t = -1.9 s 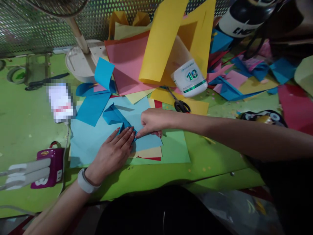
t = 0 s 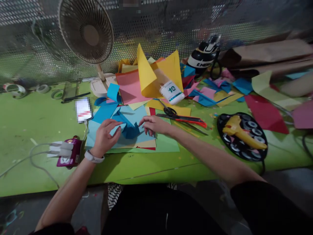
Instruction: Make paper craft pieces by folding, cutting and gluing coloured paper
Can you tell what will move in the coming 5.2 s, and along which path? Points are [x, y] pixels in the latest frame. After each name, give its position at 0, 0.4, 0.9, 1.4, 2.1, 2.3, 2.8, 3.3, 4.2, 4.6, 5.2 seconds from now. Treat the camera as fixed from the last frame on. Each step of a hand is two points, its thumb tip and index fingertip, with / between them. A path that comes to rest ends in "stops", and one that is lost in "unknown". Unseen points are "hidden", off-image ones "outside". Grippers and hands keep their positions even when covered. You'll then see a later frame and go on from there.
folded blue paper piece: [126, 124] [126, 123] [123, 124] [123, 123] [123, 122] [123, 123] [124, 123] [124, 124] [120, 120] [120, 119] [117, 130]
left hand: [120, 127]/[123, 123] [137, 142]/[135, 132] [140, 145]/[134, 137] [140, 146]/[135, 135] [138, 145]/[133, 133] [138, 145]/[134, 133] [137, 146]/[133, 137] [125, 149]/[126, 140] [113, 109]/[112, 108] [107, 106]/[104, 108] [135, 126]/[134, 121]
right hand: [140, 127]/[140, 127] [138, 131]/[143, 130] [138, 128]/[131, 128] [141, 135]/[131, 127] [140, 136]/[132, 128] [140, 136]/[132, 127] [139, 135]/[132, 128] [139, 134]/[131, 126] [138, 130]/[136, 130] [144, 132]/[135, 132] [137, 127]/[134, 127]

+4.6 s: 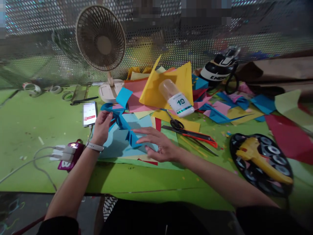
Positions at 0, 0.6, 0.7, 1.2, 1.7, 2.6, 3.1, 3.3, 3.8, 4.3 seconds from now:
folded blue paper piece: [125, 127] [120, 140] [123, 129] [131, 129] [134, 129] [134, 129] [132, 126] [133, 126] [133, 126] [135, 129]
yellow hot glue gun: [259, 159] [259, 159] [259, 159] [259, 159] [259, 159] [259, 159] [259, 159] [249, 150] [252, 151] [277, 151]
left hand: [113, 113]/[110, 115] [139, 138]/[138, 132] [134, 132]/[134, 130] [113, 122]/[119, 121] [119, 125]/[118, 126] [123, 126]/[120, 126] [123, 125]/[120, 126] [123, 125]/[120, 126] [122, 125]/[120, 126] [124, 126]/[124, 125]
right hand: [147, 145]/[138, 145] [140, 139]/[137, 139] [141, 135]/[140, 134] [146, 130]/[143, 130] [147, 125]/[145, 126] [164, 133]/[160, 132] [179, 141]/[173, 138] [236, 148]/[235, 136] [248, 158]/[257, 153] [247, 141]/[242, 142]

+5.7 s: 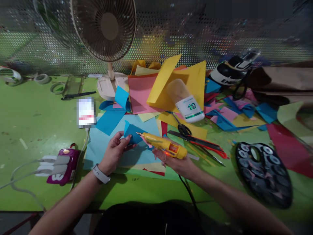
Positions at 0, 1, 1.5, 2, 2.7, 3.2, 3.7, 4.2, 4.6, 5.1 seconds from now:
folded blue paper piece: [134, 133] [135, 133] [135, 133] [135, 133] [135, 134] [135, 133] [143, 137] [145, 134] [144, 133] [142, 131]
yellow hot glue gun: [164, 145] [161, 144] [161, 144] [162, 144] [162, 144] [162, 145] [184, 148] [265, 158] [256, 159] [262, 163]
left hand: [131, 137]/[129, 136] [132, 138]/[131, 140] [133, 138]/[132, 140] [133, 138]/[131, 141] [134, 138]/[130, 143] [134, 138]/[131, 143] [131, 137]/[130, 141] [131, 135]/[128, 135] [132, 133]/[126, 133] [129, 131]/[123, 130]
right hand: [152, 150]/[155, 151] [150, 149]/[154, 148] [148, 149]/[154, 150] [149, 149]/[155, 149] [149, 149]/[153, 151] [149, 149]/[152, 150] [165, 148]/[171, 147] [249, 157]/[262, 163] [256, 168]/[259, 162] [234, 139]/[228, 139]

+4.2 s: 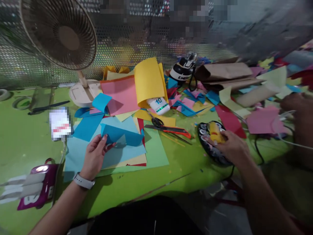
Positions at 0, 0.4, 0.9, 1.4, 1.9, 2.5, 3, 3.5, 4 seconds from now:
folded blue paper piece: [122, 134] [121, 134] [119, 133] [114, 127] [115, 129] [106, 124] [106, 126] [108, 127] [108, 127]
yellow hot glue gun: [215, 133] [212, 136] [214, 138] [217, 140] stops
yellow paper strip: [164, 121] [164, 121] [164, 121] [164, 121] [164, 121] [164, 121] [169, 115] [166, 120] [134, 144]
left hand: [108, 137]/[106, 138] [108, 135]/[104, 137] [105, 134]/[101, 134] [98, 130]/[93, 133] [100, 131]/[96, 133] [90, 132]/[88, 133] [93, 132]/[88, 130] [122, 150]/[102, 128] [120, 160]/[132, 152]
right hand: [206, 135]/[215, 138] [213, 143]/[215, 137] [190, 123]/[188, 124] [182, 138]/[183, 138] [177, 141]/[179, 138] [176, 123]/[176, 122] [172, 110]/[174, 114] [165, 121]/[165, 116] [142, 141]/[140, 137]

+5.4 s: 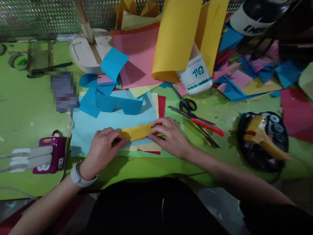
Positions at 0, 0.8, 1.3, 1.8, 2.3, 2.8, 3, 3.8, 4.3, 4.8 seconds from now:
yellow paper strip: [136, 133] [132, 136] [131, 137] [132, 136] [134, 135] [131, 135] [130, 135] [128, 135] [130, 133] [131, 133]
left hand: [127, 139]/[121, 143] [125, 141]/[115, 142] [126, 142]/[115, 143] [125, 142]/[115, 142] [124, 141]/[112, 143] [111, 137]/[105, 129] [154, 174]/[152, 140] [152, 173]/[144, 135] [151, 171]/[145, 134] [151, 170]/[145, 134]
right hand: [148, 136]/[151, 137] [132, 136]/[133, 125] [56, 108]/[61, 92] [136, 143]/[134, 131] [147, 136]/[149, 137] [147, 135]/[150, 137] [148, 134]/[149, 136] [147, 136]/[149, 137] [151, 133]/[154, 135] [153, 132]/[158, 135]

